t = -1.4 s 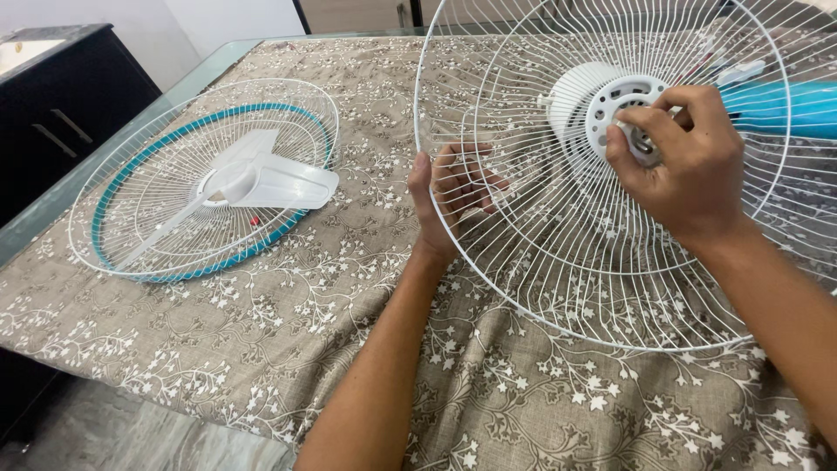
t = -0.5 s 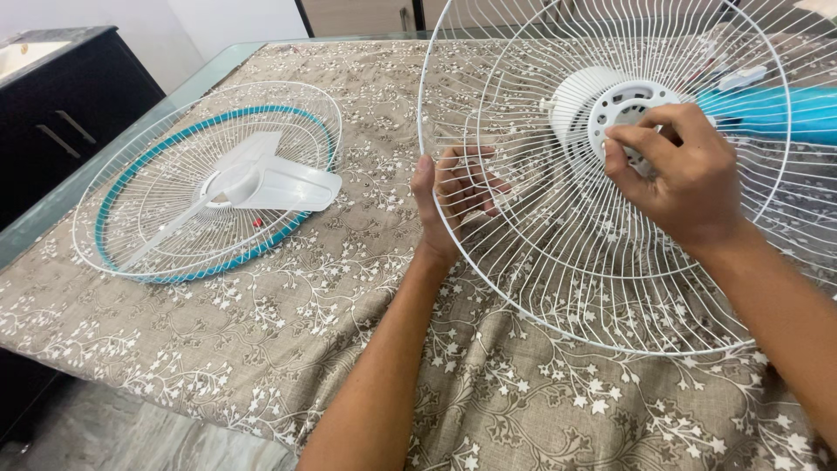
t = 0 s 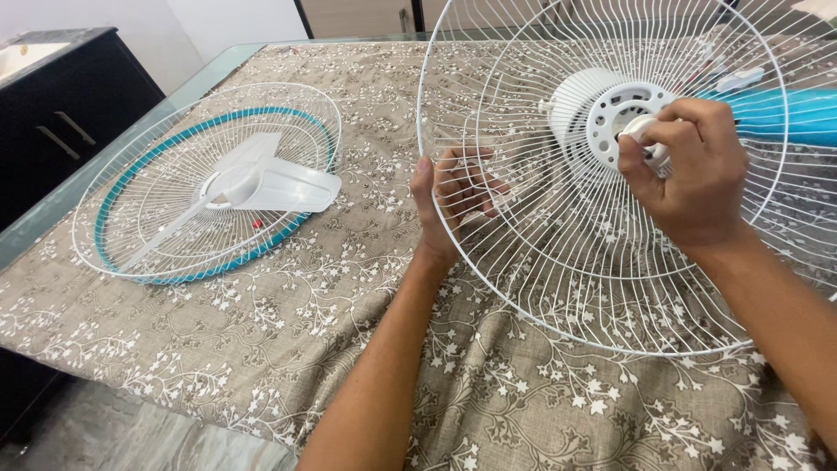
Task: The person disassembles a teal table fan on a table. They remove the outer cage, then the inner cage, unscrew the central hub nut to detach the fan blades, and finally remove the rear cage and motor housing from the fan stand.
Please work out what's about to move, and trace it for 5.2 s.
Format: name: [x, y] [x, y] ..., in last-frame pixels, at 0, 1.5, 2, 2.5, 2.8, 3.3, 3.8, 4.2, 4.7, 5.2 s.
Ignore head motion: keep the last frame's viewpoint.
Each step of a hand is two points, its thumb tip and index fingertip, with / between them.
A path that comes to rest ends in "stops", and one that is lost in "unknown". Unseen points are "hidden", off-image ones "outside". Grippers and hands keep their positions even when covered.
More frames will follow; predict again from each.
white plastic hub nut: [643, 141] [654, 122] [663, 107] [674, 105] [669, 115] [633, 108] [550, 146] [447, 115] [281, 174] [225, 230]
white wire rear fan cage: [632, 128] [630, 135] [642, 123] [654, 120] [652, 131] [646, 135] stops
left hand: [423, 158]/[485, 153] [423, 163]/[478, 158] [424, 151]/[471, 158] [472, 153]/[475, 139] [476, 157]/[475, 135] [449, 142]/[428, 125] [529, 157]/[518, 127] [449, 125]/[433, 109] [312, 169]/[268, 181] [323, 172]/[283, 157]
right hand: [622, 146]/[652, 139] [623, 122]/[640, 101] [636, 114]/[651, 89] [647, 113]/[656, 92] [646, 115]/[652, 101] [580, 141]/[633, 62] [537, 198]/[564, 123] [530, 205]/[560, 128] [541, 198]/[556, 146] [539, 199]/[553, 153]

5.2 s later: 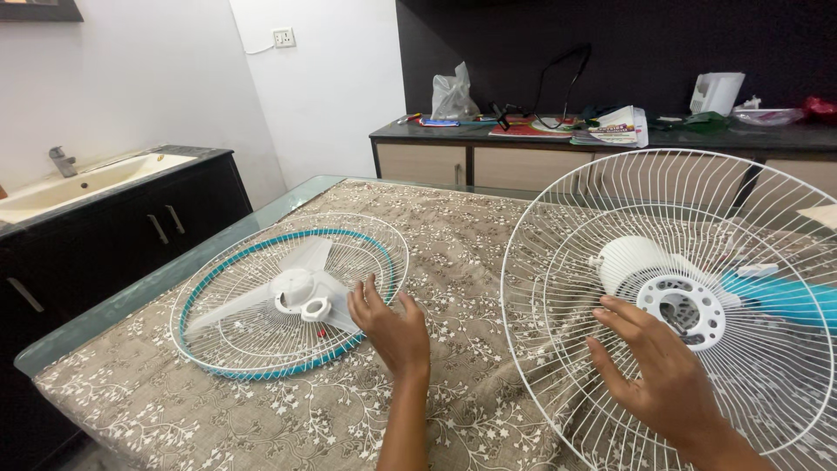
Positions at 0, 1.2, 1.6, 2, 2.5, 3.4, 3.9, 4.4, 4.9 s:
white wire rear fan cage: [680, 311] [681, 337] [686, 355] [643, 314] [538, 236] [340, 263] [299, 275] stops
left hand: [400, 295]/[371, 277] [518, 304]/[532, 287] [519, 303]/[536, 288] [483, 291]/[500, 275] [429, 293]/[431, 271] [337, 315]/[312, 345] [355, 316]/[325, 348] [470, 300]/[410, 299] [629, 393]/[609, 327]
right hand: [589, 352]/[601, 315] outside outside outside [796, 249]/[790, 249] [637, 345]/[657, 303] [636, 344]/[659, 300] [637, 341]/[660, 295] [738, 354]/[745, 296]

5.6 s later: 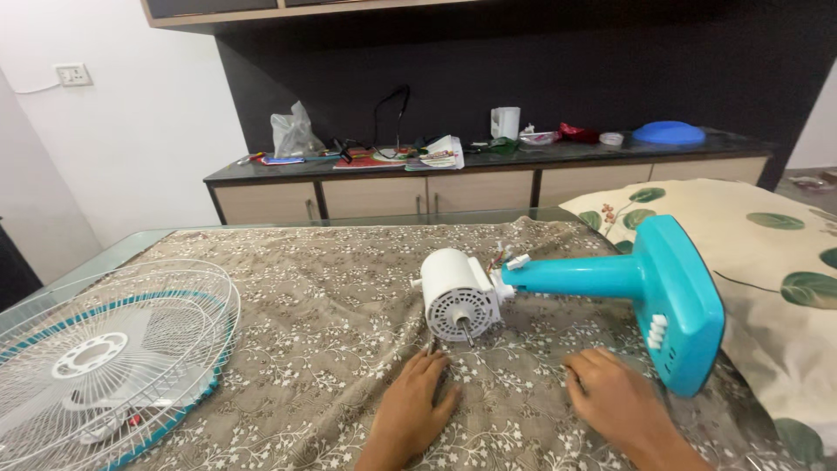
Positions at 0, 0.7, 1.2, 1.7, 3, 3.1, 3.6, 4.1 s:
green-handled screwdriver: hidden outside [572, 390] [520, 323] [514, 323] [517, 322] [479, 343] [481, 343]
left hand: [456, 390]/[443, 360] [464, 392]/[448, 360] [459, 389]/[448, 358] [458, 349]/[443, 356] [449, 355]/[427, 296] [448, 357]/[428, 294] [448, 342]/[434, 296] [444, 334]/[446, 297]
right hand: [570, 375]/[565, 359] outside [580, 405]/[571, 372] [510, 328]/[513, 325] [500, 321]/[504, 314] [499, 328]/[510, 319] [475, 348]/[473, 329] [473, 343]/[473, 326]

